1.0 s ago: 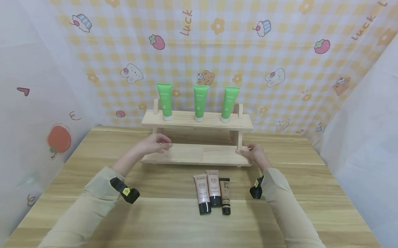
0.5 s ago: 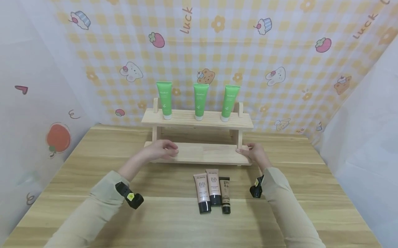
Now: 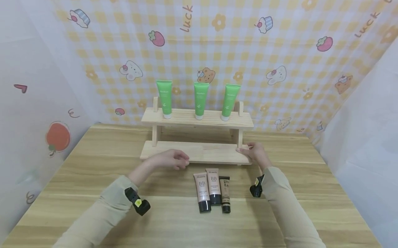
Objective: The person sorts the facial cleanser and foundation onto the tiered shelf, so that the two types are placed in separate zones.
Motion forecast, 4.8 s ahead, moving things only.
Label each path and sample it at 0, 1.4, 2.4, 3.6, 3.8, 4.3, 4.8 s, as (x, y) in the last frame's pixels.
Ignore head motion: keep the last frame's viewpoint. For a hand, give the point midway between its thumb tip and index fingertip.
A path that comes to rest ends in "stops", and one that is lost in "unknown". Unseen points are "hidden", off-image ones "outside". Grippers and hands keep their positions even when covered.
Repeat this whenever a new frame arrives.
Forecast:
pink BB cream tube: (202, 192) (204, 192) (204, 190) (217, 173) (218, 168) (221, 154) (222, 144)
left hand: (185, 162) (202, 191) (206, 188) (217, 171) (219, 167) (222, 153) (223, 144)

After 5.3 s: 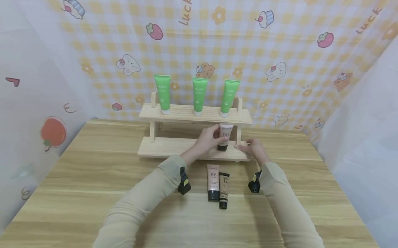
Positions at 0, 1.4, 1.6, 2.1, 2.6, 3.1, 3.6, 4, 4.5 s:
left hand: (224, 138) (215, 145) (214, 147) (210, 160) (209, 179) (216, 187) (216, 187) (214, 190) (210, 183)

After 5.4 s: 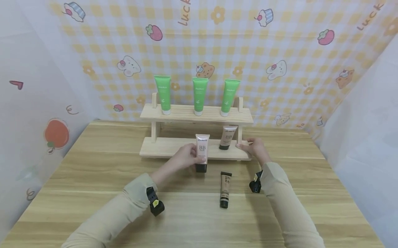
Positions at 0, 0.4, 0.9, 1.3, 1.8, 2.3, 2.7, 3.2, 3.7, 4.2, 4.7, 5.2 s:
pink BB cream tube: (202, 153) (199, 142) (197, 135) stops
slim tan and black foundation tube: (225, 189) (225, 189) (225, 189) (225, 189) (225, 189) (225, 189) (225, 189) (225, 189) (225, 189) (223, 189) (219, 188) (207, 183)
left hand: (200, 157) (197, 146) (196, 137) (195, 137) (194, 138) (188, 143) (194, 152) (208, 165) (223, 188) (225, 191) (220, 188) (208, 182)

